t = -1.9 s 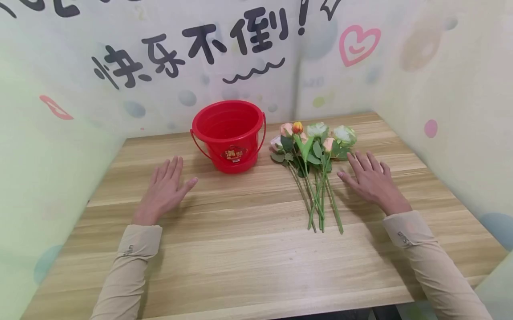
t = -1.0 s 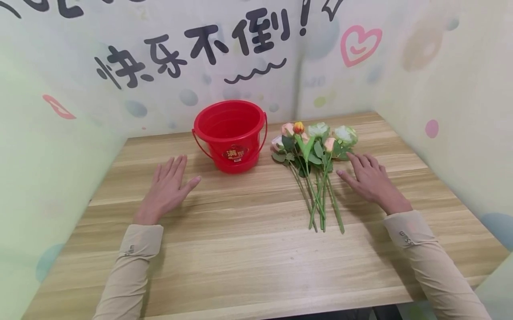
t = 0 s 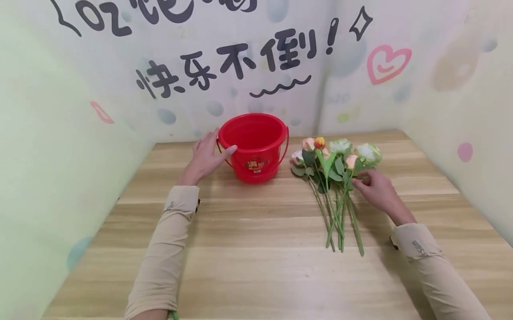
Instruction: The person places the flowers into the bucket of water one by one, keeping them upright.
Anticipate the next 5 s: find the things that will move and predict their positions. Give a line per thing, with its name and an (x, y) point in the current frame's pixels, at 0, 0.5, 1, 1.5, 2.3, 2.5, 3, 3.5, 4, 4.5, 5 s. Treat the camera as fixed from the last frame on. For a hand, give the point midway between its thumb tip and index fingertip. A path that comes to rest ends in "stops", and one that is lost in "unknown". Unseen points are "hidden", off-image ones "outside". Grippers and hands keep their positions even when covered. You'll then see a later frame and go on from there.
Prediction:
white rose with long leafy stem: (352, 180) (351, 179) (351, 180) (350, 180) (361, 166) (365, 163) (371, 155) (356, 148) (327, 139) (308, 132) (300, 122)
right hand: (353, 178) (351, 177) (349, 180) (349, 181) (359, 166) (364, 162) (370, 155) (355, 147) (326, 140) (309, 132) (302, 120)

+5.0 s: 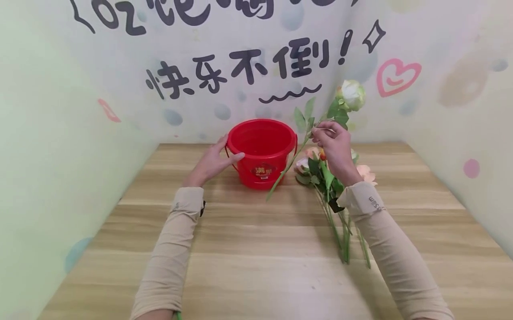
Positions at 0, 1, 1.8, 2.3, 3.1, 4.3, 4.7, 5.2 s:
white rose with long leafy stem: (313, 131) (318, 117) (313, 121) (305, 126) (297, 131) stops
right hand: (314, 129) (322, 113) (317, 118) (306, 126) (295, 133) stops

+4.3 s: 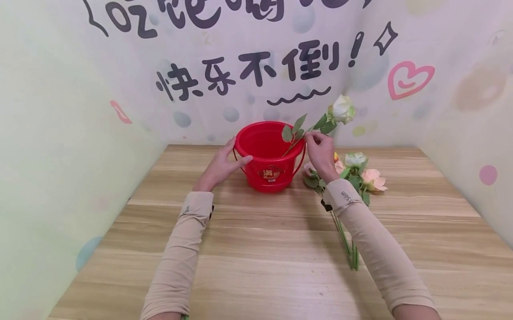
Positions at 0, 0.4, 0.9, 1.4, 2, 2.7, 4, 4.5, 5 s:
right hand: (303, 134) (303, 136) (303, 138) (304, 138) (312, 140) (343, 151) (341, 183) (337, 184) (335, 185)

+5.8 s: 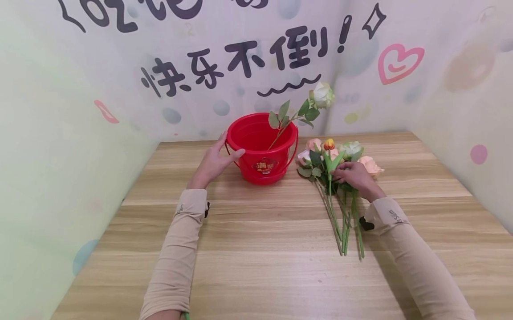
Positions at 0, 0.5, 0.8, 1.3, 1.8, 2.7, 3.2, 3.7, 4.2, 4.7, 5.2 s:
orange-yellow tulip: (330, 180) (332, 174) (332, 166) (332, 158) (328, 152) (321, 132) (323, 122) (326, 119) (328, 119) (319, 123) (309, 126)
right hand: (331, 172) (334, 166) (336, 158) (338, 148) (334, 142) (330, 124) (334, 116) (339, 114) (338, 115) (327, 120) (316, 123)

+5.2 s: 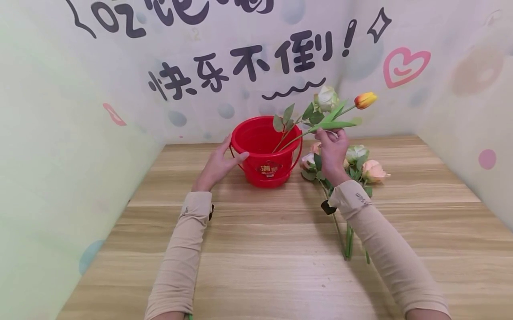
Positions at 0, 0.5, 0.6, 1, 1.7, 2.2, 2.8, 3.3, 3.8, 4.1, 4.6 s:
orange-yellow tulip: (313, 129) (307, 132) (305, 133) (302, 133) (297, 134) stops
right hand: (320, 126) (312, 129) (311, 129) (305, 131) (300, 134) (298, 135) (298, 137) (300, 138) (307, 139) (316, 141) (335, 146)

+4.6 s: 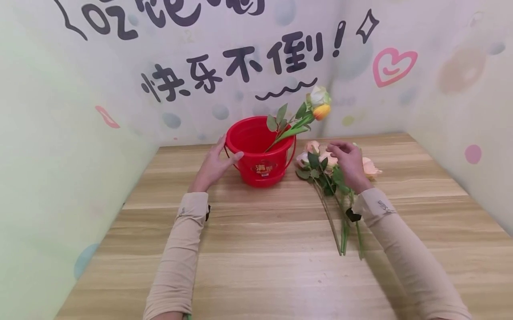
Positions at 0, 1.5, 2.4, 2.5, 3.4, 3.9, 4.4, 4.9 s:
peach rose with green stem: (354, 199) (354, 199) (352, 196) (351, 196) (351, 197) (352, 197) (354, 193) (358, 185)
right hand: (327, 144) (360, 172) (357, 179) (355, 180) (352, 182) (351, 183) (354, 179) (359, 170)

